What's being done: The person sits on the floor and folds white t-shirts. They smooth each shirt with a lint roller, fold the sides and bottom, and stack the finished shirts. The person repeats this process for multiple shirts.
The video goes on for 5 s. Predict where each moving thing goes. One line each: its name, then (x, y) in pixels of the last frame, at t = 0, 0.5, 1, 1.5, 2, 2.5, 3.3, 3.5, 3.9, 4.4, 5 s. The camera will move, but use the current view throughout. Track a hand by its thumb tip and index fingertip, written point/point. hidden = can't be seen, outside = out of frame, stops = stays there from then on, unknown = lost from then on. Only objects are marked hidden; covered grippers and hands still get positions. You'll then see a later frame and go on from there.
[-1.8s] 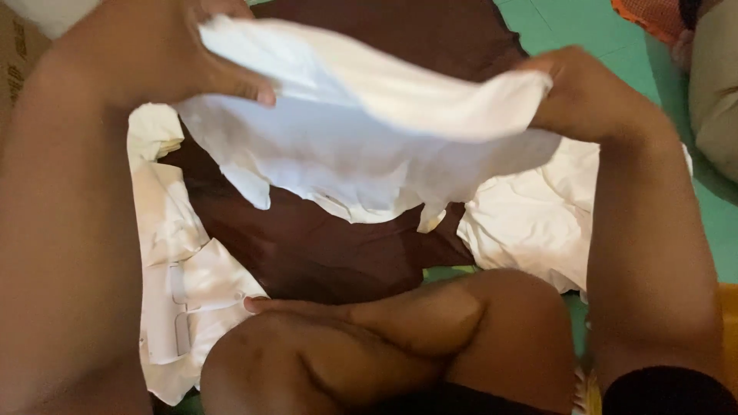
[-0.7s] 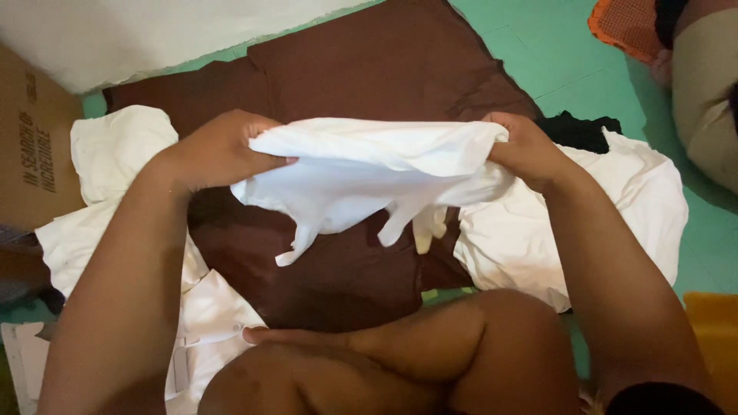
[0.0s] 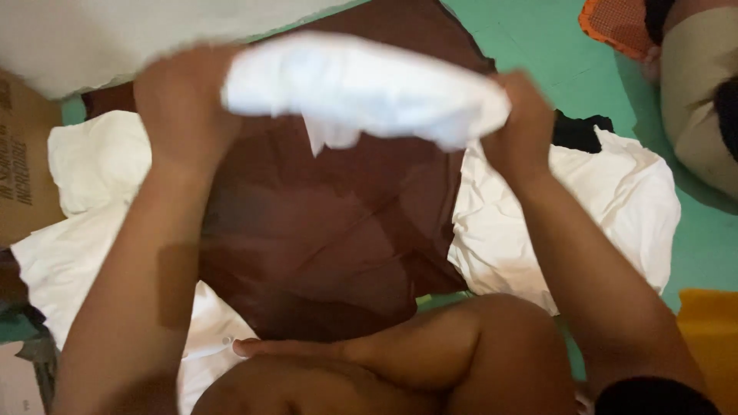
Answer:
white t-shirt: (363, 92) (359, 210) (359, 223) (359, 228) (356, 235) (362, 238) (344, 241) (345, 241) (343, 234) stops
left hand: (244, 82)/(234, 88) (277, 286)/(280, 286) (278, 317)/(283, 310) (275, 325)/(273, 314) (299, 265)/(273, 263) (257, 181)/(254, 180) (198, 184)/(187, 187) (256, 169)/(248, 152) (263, 151)/(260, 148) (276, 195)/(270, 180) (268, 335)/(256, 337)
right hand: (486, 109)/(485, 99) (431, 273)/(418, 261) (426, 297)/(422, 294) (424, 303)/(422, 299) (416, 233)/(412, 234) (446, 171)/(457, 170) (465, 168)/(473, 163) (411, 161)/(414, 150) (403, 146)/(408, 144) (394, 195)/(397, 187) (411, 319)/(416, 315)

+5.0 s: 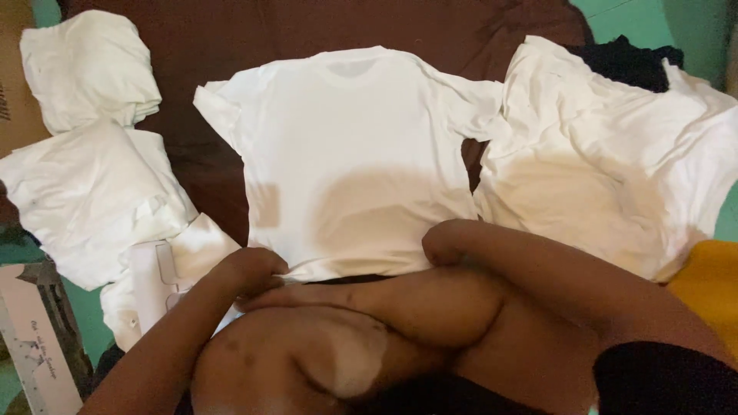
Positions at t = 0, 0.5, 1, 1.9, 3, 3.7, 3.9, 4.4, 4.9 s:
white lint roller: (153, 282) (153, 282) (155, 275) (350, 195) (362, 191) (394, 222) (411, 218) (334, 131) (372, 109)
left hand: (278, 273)/(266, 274) (264, 253)/(244, 259) (179, 277)/(141, 285) (362, 208)/(327, 183) (378, 202)/(351, 192) (355, 263)/(344, 255) (357, 271)/(343, 275) (305, 132)/(285, 113) (303, 132)/(283, 111)
right hand: (426, 265)/(430, 261) (423, 259)/(428, 254) (430, 249)/(437, 245) (439, 137)/(433, 141) (445, 102)/(457, 73) (424, 228)/(414, 209) (447, 216)/(439, 206) (347, 120)/(363, 133) (379, 97)/(400, 105)

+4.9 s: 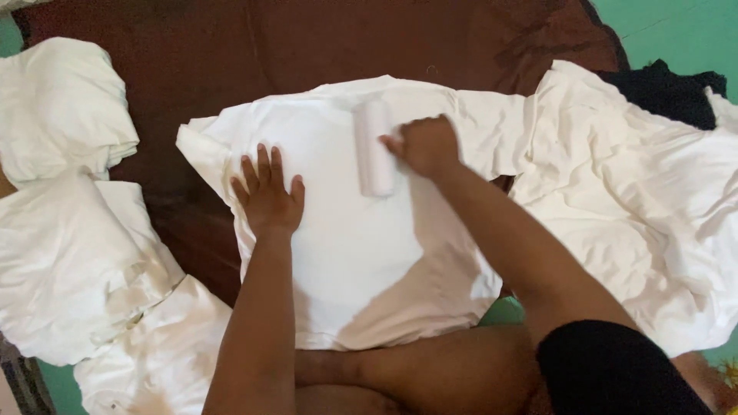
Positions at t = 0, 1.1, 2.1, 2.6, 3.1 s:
white lint roller: (375, 148) (384, 154) (404, 142) (530, 131) (552, 135)
right hand: (383, 138)/(406, 141) (397, 145)/(417, 143) (418, 131)/(440, 140) (547, 116)/(563, 127) (570, 125)/(592, 136)

